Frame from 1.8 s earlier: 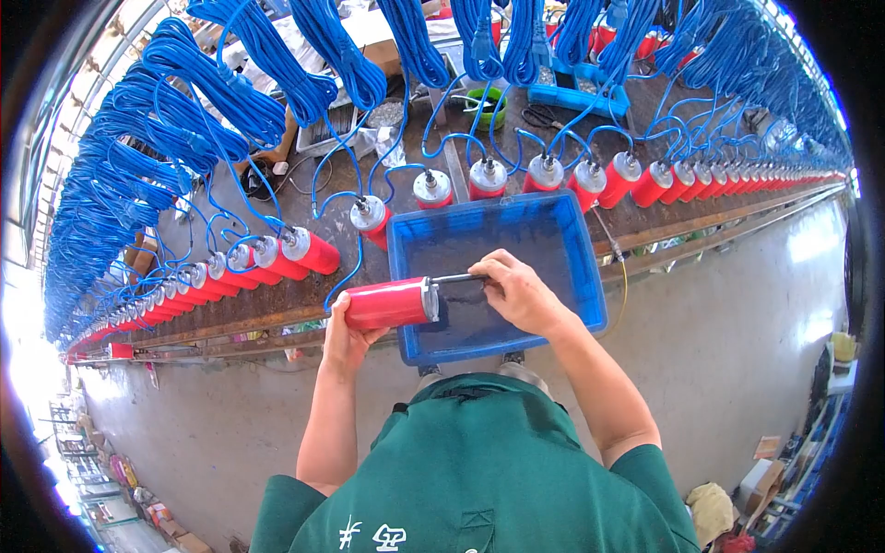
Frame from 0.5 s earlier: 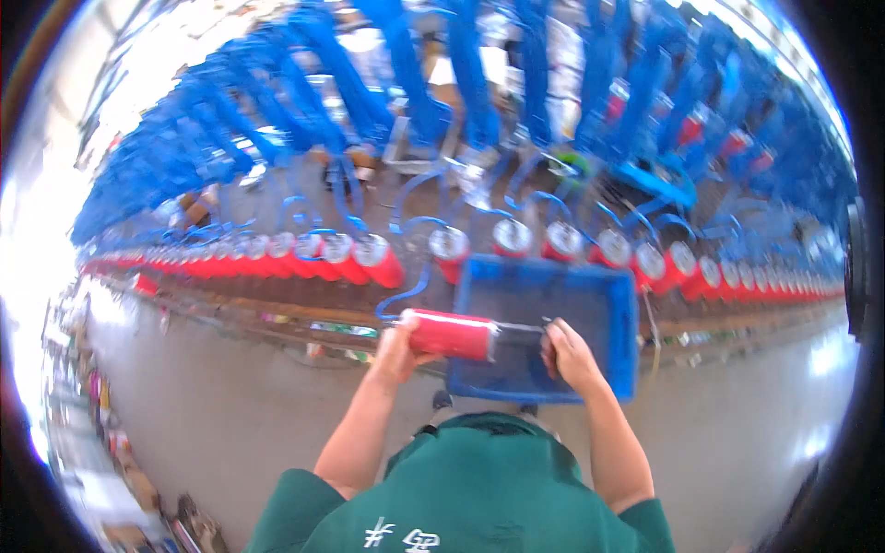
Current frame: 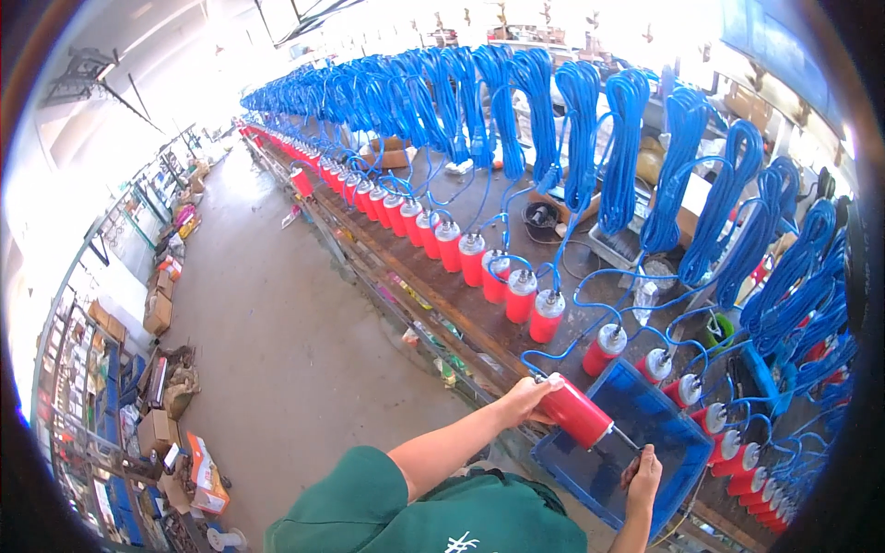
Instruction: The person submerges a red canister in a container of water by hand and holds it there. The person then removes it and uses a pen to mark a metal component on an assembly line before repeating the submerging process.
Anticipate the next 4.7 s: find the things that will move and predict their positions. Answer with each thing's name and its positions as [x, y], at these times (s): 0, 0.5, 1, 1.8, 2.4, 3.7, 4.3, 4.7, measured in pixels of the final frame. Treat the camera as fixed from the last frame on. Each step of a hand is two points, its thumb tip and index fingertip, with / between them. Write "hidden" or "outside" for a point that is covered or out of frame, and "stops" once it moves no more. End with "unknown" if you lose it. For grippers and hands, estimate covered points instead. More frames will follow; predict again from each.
thin metal tube adapter: [628, 440] [624, 443] [616, 446] [608, 438] [613, 437] [622, 431] stops
metal air nozzle with yellow hose: [702, 487] [702, 487] [702, 487] [702, 487] [702, 487] [697, 476] [677, 486] [637, 475]
left hand: [560, 377]/[563, 387] [564, 377]/[564, 386] [559, 382]/[562, 386] [552, 377]/[555, 384] [550, 368]/[556, 380] [543, 364]/[548, 371] [545, 365]/[551, 376] [549, 368]/[554, 379]
right hand: [647, 448]/[637, 464] [643, 442]/[639, 438] [640, 444]/[624, 462] [634, 437]/[619, 459] [617, 447]/[635, 431] [684, 487]/[691, 489] [684, 464]/[686, 457] [653, 443]/[645, 441]

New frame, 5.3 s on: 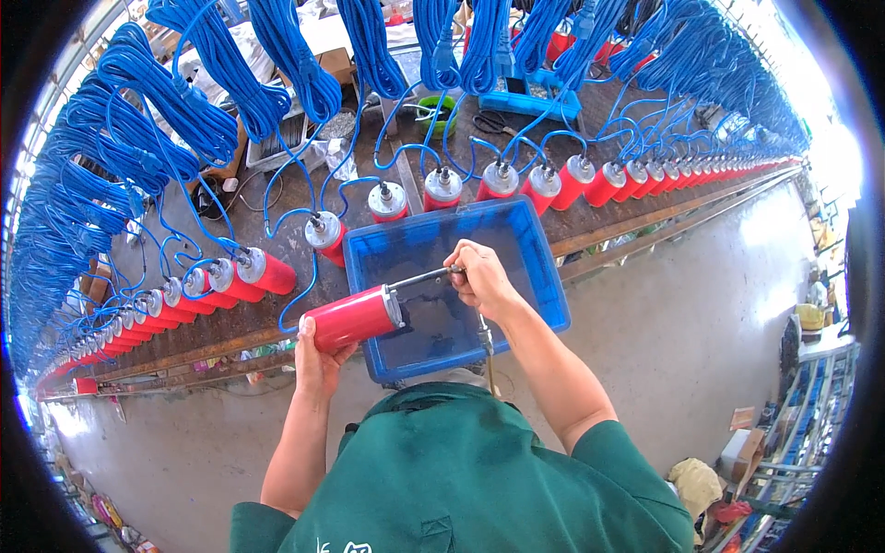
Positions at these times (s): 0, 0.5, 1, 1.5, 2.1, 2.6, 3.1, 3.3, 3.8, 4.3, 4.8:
red canister with metal end caps: [354, 319] [353, 317] [424, 293] [429, 288] [441, 289] [441, 289] [441, 289] [447, 287] [433, 289] stops
thin metal tube adapter: [423, 276] [421, 270] [460, 268] [489, 266] [501, 271] [501, 271] [501, 271] [502, 269] [487, 272] [488, 280] [486, 281]
metal air nozzle with yellow hose: [476, 303] [609, 186] [587, 229] [562, 229] stops
left hand: [305, 317]/[329, 311] [315, 321]/[321, 313] [402, 285]/[380, 279] [399, 301]/[396, 296] [413, 330]/[408, 311] [415, 334]/[412, 329] [425, 327]/[420, 312] [447, 308]/[449, 271] [437, 313]/[440, 271] [435, 318]/[441, 278] [431, 317]/[440, 275]
right hand: [459, 255]/[451, 264] [589, 193]/[579, 196] [584, 231]/[588, 235] [564, 243]/[568, 233] [564, 257]/[566, 245] [547, 287]/[552, 265] [546, 286]/[552, 266] [543, 288]/[550, 267] [538, 290]/[546, 268] unknown

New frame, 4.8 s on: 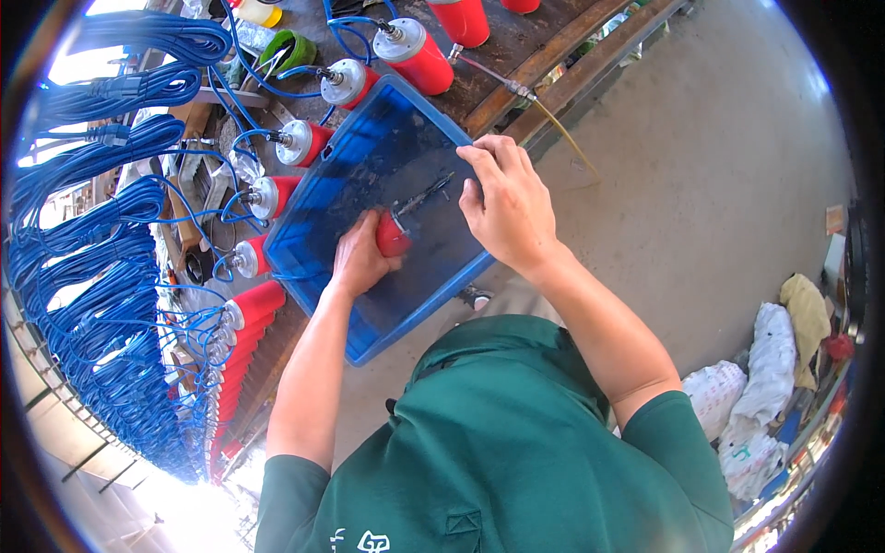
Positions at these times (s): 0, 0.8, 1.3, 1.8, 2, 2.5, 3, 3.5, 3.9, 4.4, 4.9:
red canister with metal end caps: [380, 239] [386, 239] [378, 244] [376, 248] [376, 248] [388, 242] [382, 247] [325, 293] [312, 321] stops
thin metal tube adapter: [425, 194] [433, 195] [429, 197] [430, 197] [430, 197] [437, 195] [428, 203] [377, 262] [352, 287] [342, 292] [354, 290]
left hand: [400, 258]/[385, 209] [403, 257]/[390, 208] [390, 258]/[381, 211] [314, 232]/[328, 202] [334, 229]/[345, 205] [405, 260]/[400, 207] [402, 268]/[387, 206] [353, 305]/[338, 237] [343, 331]/[324, 268] [344, 333]/[318, 276] [347, 331]/[326, 274]
right hand: [473, 183]/[468, 151] [474, 183]/[469, 151] [476, 183]/[467, 154] [481, 179]/[473, 149] [482, 179]/[474, 148] [481, 178]/[473, 149] [476, 180]/[463, 159] [397, 232]/[414, 249] [378, 273]/[371, 242] [359, 276]/[391, 275] [390, 279]/[359, 254]

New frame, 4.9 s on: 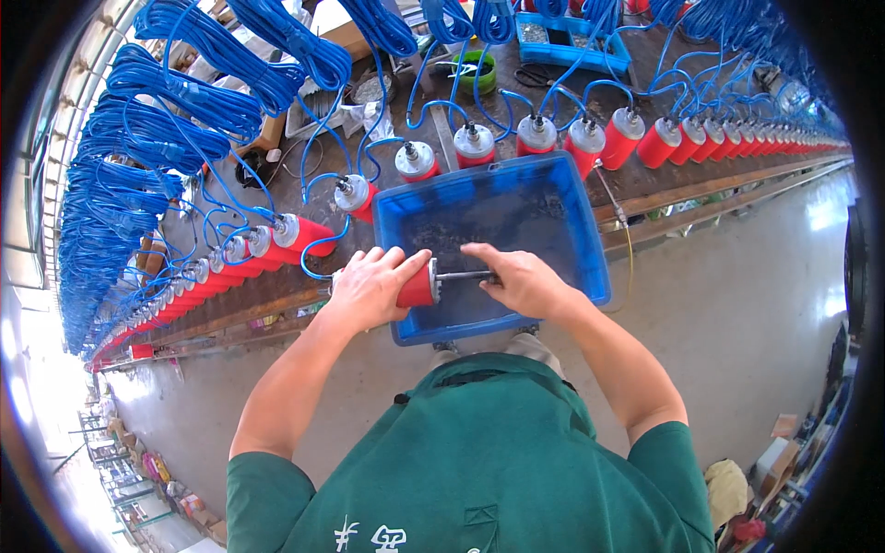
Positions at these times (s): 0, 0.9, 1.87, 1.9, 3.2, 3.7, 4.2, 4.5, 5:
red canister with metal end caps: [394, 285] [392, 286] [394, 286] [395, 286] [330, 309] [343, 298] stops
thin metal tube adapter: [466, 275] [467, 275] [461, 283] [463, 283] [501, 259] [485, 264] [536, 246] [562, 235] [546, 251]
left hand: [402, 309]/[427, 251] [404, 308]/[430, 251] [406, 309]/[422, 259] [406, 308]/[422, 259] [315, 293]/[317, 298] [343, 284]/[326, 319] [340, 282]/[335, 303] [344, 295]/[331, 307] [330, 305]/[326, 307]
right hand: [482, 286]/[470, 253] [497, 285]/[481, 269] [465, 294]/[472, 276] [466, 296]/[473, 277] [496, 268]/[507, 268] [479, 275]/[489, 274] [526, 252]/[535, 253] [552, 243]/[564, 245] [533, 256]/[547, 258]

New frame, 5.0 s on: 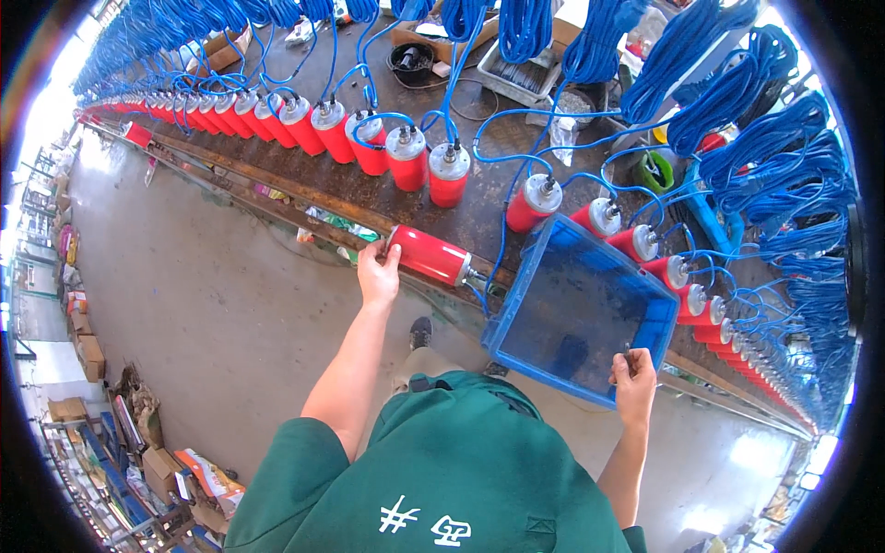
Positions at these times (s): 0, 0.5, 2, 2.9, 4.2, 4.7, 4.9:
thin metal tube adapter: [626, 355] [624, 355] [682, 382] [682, 348] stops
left hand: [397, 246]/[386, 244] [396, 244]/[398, 240] [364, 284]/[367, 276] [321, 354]/[317, 342] [324, 357]/[322, 346] [329, 341]/[329, 330] [326, 337]/[326, 327]
right hand: [619, 353]/[623, 360] [615, 352]/[618, 361] [675, 381]/[677, 382] [617, 453]/[619, 448] [517, 437]/[517, 428] [501, 428]/[503, 421] [504, 429]/[510, 420]

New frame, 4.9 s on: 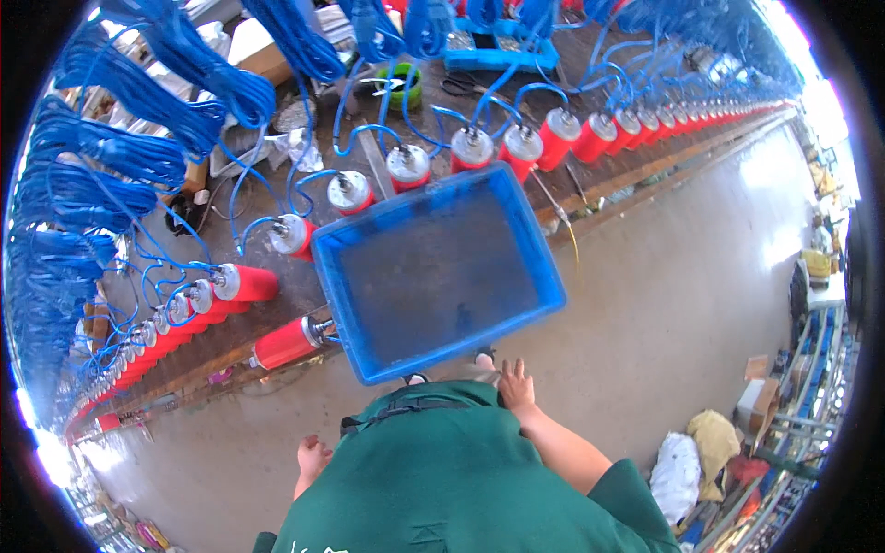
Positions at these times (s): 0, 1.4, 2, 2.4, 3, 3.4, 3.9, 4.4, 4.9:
black marker pen: hidden [597, 384] [541, 327] [467, 333] [349, 372] [261, 330] [277, 334] stops
black pen cap: hidden [578, 373] [535, 339] [431, 355] [329, 403] [262, 423] hidden hidden hidden
left hand: [320, 443]/[316, 436] [260, 413]/[258, 402] [389, 333]/[389, 303] [429, 366]/[423, 350] [320, 406]/[343, 408] [254, 426]/[279, 432] [288, 400]/[303, 399] [293, 386]/[305, 393] [291, 384]/[302, 393]
right hand: [503, 387]/[504, 374] [621, 398]/[618, 393] [551, 332]/[553, 314] [513, 310]/[509, 301] [321, 380]/[328, 397] [254, 329]/[261, 345] [271, 345]/[274, 338] stops

